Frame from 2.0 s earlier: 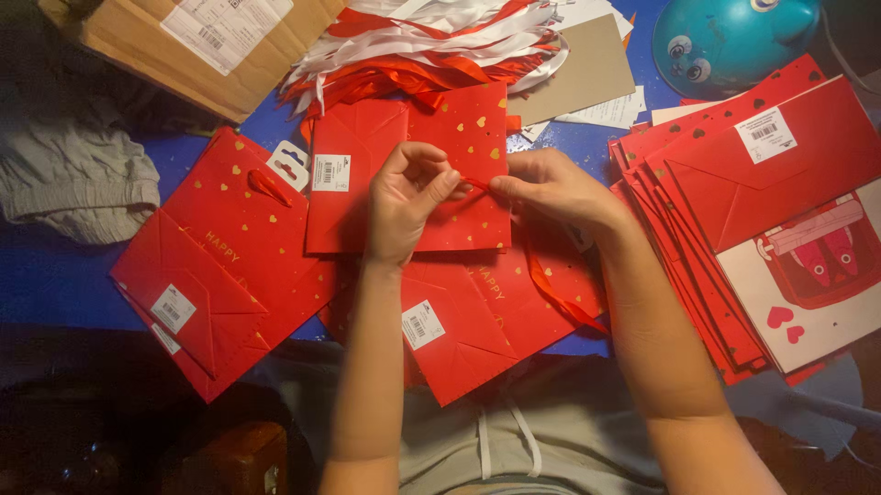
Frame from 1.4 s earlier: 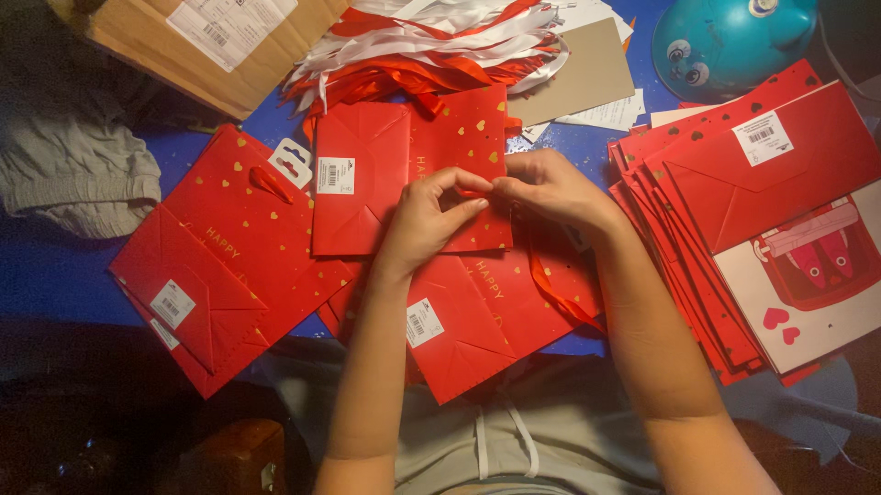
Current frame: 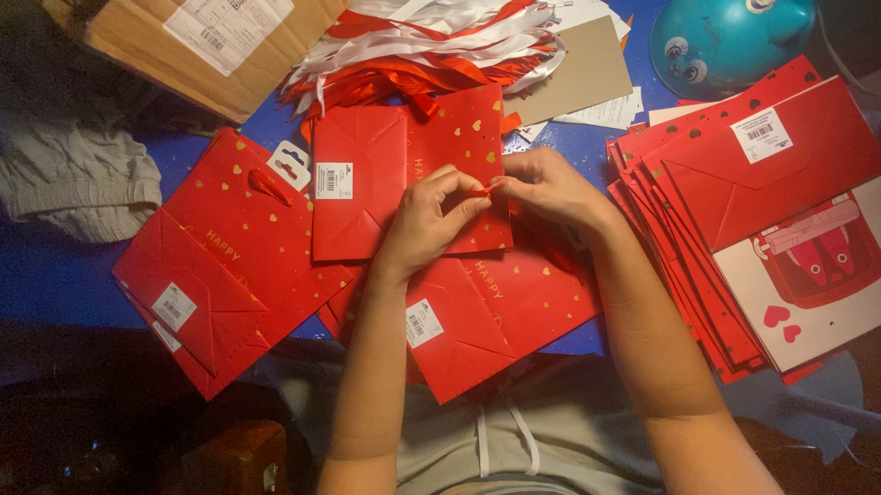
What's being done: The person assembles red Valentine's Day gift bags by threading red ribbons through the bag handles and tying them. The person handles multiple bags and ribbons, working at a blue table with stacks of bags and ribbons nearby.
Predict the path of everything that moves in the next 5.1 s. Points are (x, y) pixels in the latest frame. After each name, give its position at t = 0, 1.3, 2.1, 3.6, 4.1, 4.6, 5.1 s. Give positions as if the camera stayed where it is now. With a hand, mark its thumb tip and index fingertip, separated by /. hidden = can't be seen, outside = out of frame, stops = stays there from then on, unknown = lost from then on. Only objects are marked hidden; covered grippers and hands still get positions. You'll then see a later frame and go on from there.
red gift bag with gold hearts: (410, 176) (408, 175) (406, 177) (398, 201) stops
red satin ribbon: (487, 190) (483, 182) (477, 216) (472, 243) stops
left hand: (486, 204)/(479, 196) (490, 198)/(481, 190) (469, 214)/(476, 215) (468, 166)/(470, 147) (469, 169)/(468, 159) (467, 169)/(463, 156) (459, 168)/(456, 168)
right hand: (498, 186)/(487, 192) (490, 184)/(477, 186) (490, 187)/(481, 193) (478, 179)/(491, 193) (484, 162)/(487, 167) (488, 159)/(480, 159) (490, 166)/(479, 148)

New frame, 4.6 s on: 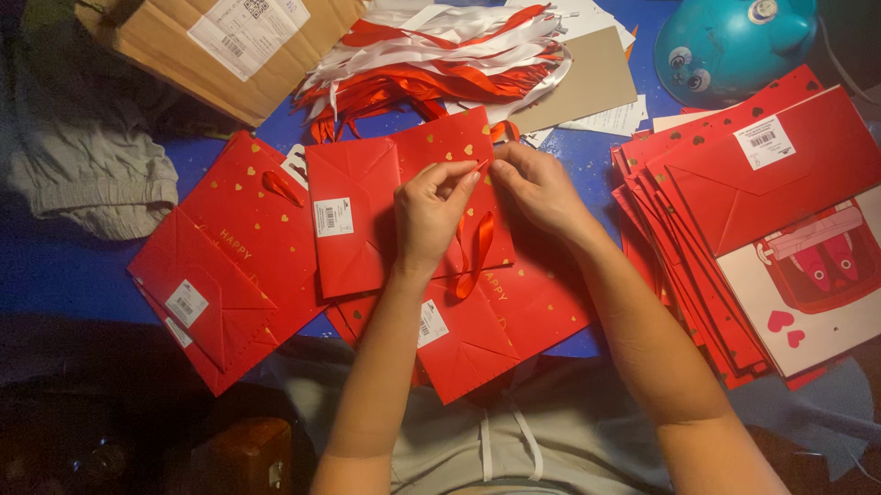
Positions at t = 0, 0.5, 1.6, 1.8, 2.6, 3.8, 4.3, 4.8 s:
red satin ribbon: (479, 247) (480, 250) (481, 273) (476, 266) (474, 259) (471, 253) (471, 252) (470, 246)
left hand: (474, 174)/(470, 162) (466, 173)/(463, 173) (484, 185)/(476, 183) (480, 181)/(472, 173) stops
right hand: (494, 165)/(487, 164) (496, 172)/(486, 154) (500, 180)/(499, 183) (507, 158)/(508, 159) (499, 156)/(498, 160) (495, 172)/(485, 168) stops

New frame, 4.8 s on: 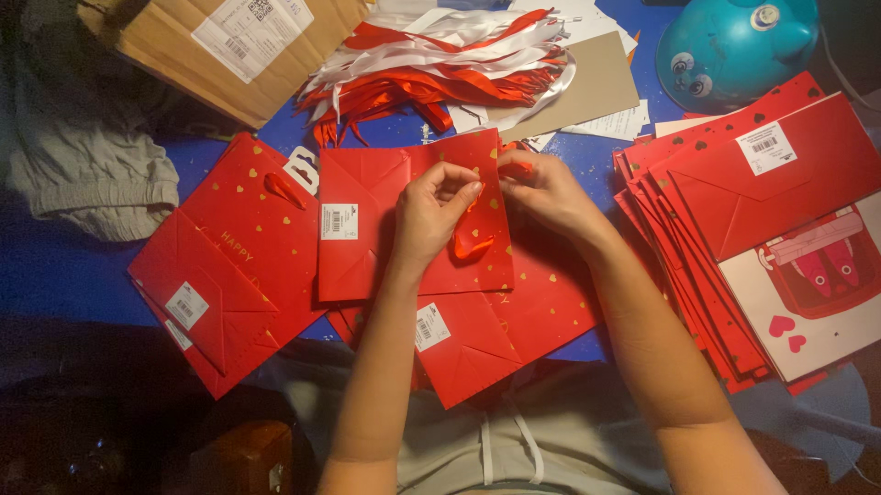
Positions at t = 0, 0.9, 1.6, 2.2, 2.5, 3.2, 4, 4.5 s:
red satin ribbon: (471, 249) (474, 232) (497, 205) (502, 191) (508, 185) (521, 152) (486, 191) (473, 187)
left hand: (479, 182)/(475, 178) (487, 187)/(488, 177) (482, 183)/(484, 175) (484, 182)/(486, 173) (480, 187)/(481, 169) (522, 211)/(484, 151) (456, 183)/(460, 164) (456, 192)/(446, 178)
right hand: (490, 181)/(481, 171) (495, 180)/(486, 171) (494, 187)/(487, 181) (490, 187)/(483, 182) (500, 185)/(483, 172) (512, 144)/(503, 143) (477, 197)/(460, 165) (485, 206)/(475, 206)

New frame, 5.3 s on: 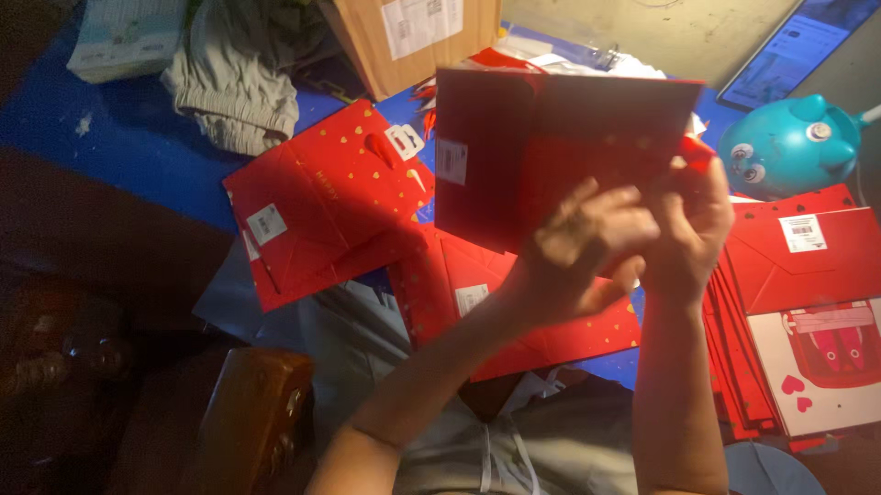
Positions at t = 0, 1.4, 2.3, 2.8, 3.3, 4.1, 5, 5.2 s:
red gift bag with gold hearts: (553, 162) (342, 198) stops
red gift bag with gold hearts: (537, 313) (521, 287) (514, 282) (503, 281) (481, 234) (473, 240) (469, 234) (468, 233)
red satin ribbon: (694, 151) (413, 191) stops
red satin ribbon: hidden hidden (545, 168) (629, 174) (665, 205) (631, 198) (620, 204) (620, 205)
left hand: (636, 259)/(644, 225) (547, 244)/(552, 194) (562, 195)/(572, 160) (587, 341)/(602, 274) (551, 267)/(555, 215) (515, 251)/(516, 234) (517, 280)/(510, 259) (510, 271)/(507, 258)
right hand: (657, 174)/(664, 139) (552, 186)/(557, 166) (582, 161)/(573, 144) (744, 198)/(767, 170) (580, 189)/(581, 178) (542, 246)/(539, 246) (524, 271)/(529, 264) (524, 271)/(529, 264)

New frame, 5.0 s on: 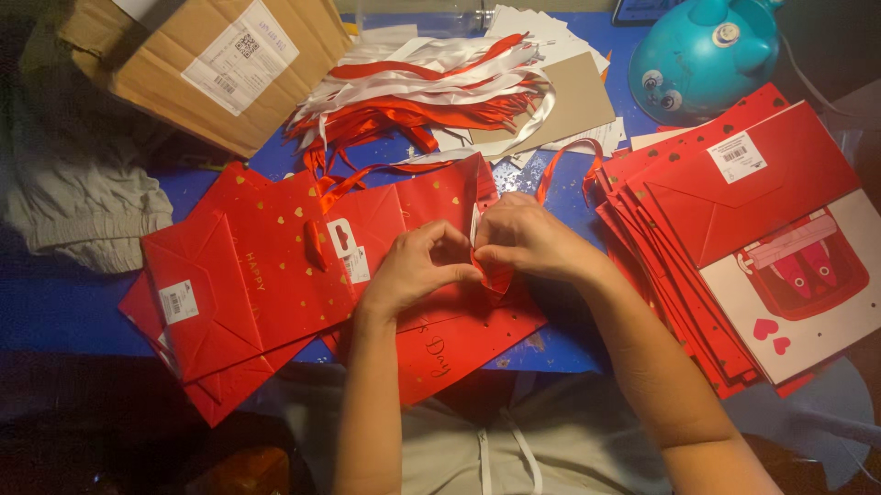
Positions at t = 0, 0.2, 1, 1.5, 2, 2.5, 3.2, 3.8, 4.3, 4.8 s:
red satin ribbon: (557, 158) (558, 158) (552, 173) (554, 170) (554, 174) (562, 184) (482, 239) (473, 237) (487, 236) (485, 226)
left hand: (478, 274)/(465, 253) (469, 266)/(463, 252) (466, 246)/(466, 239) (454, 225)/(461, 218) (470, 232)/(468, 231) (464, 231)/(457, 230) (486, 258)/(476, 242) (461, 234)/(469, 216) (484, 249)/(483, 238) (492, 248)/(476, 233)
right hand: (485, 260)/(487, 250) (484, 259)/(487, 250) (485, 254)/(484, 242) (490, 242)/(493, 235) (492, 246)/(491, 233) (497, 233)/(489, 223) stops

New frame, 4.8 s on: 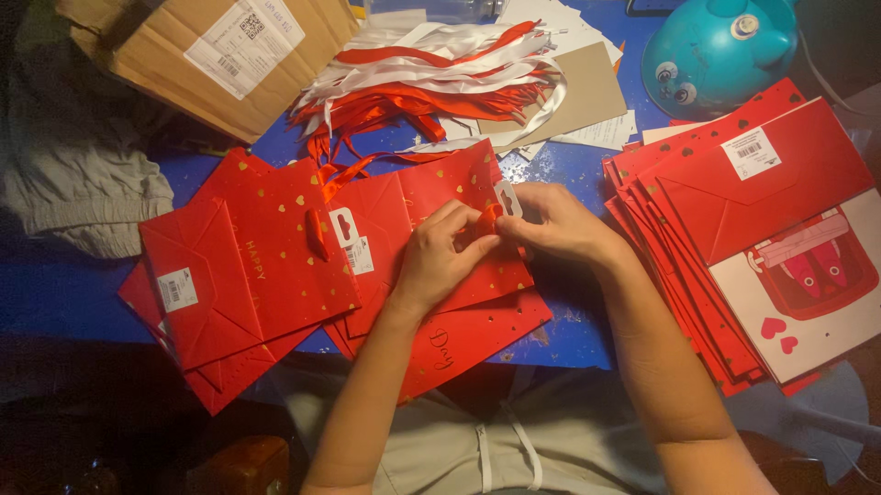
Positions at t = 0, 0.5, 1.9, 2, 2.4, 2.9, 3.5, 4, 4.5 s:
red satin ribbon: (489, 219) (430, 197) (442, 215) (471, 220) (472, 220) (471, 224) (403, 216) (399, 223) (481, 209)
left hand: (496, 241)/(480, 226) (415, 190)/(413, 184) (396, 201)/(416, 210) (440, 197)/(445, 191) (454, 201)/(448, 173) (457, 205)/(457, 195) (459, 203)/(461, 197) (465, 200)/(461, 200) (480, 208)/(467, 205)
right hand: (500, 223)/(490, 214) (498, 220)/(489, 215) (510, 219)/(492, 171) (510, 217)/(491, 171) (504, 218)/(490, 169) (502, 222)/(487, 172) (495, 230)/(482, 169) (519, 193)/(488, 190) (486, 203)/(483, 202)

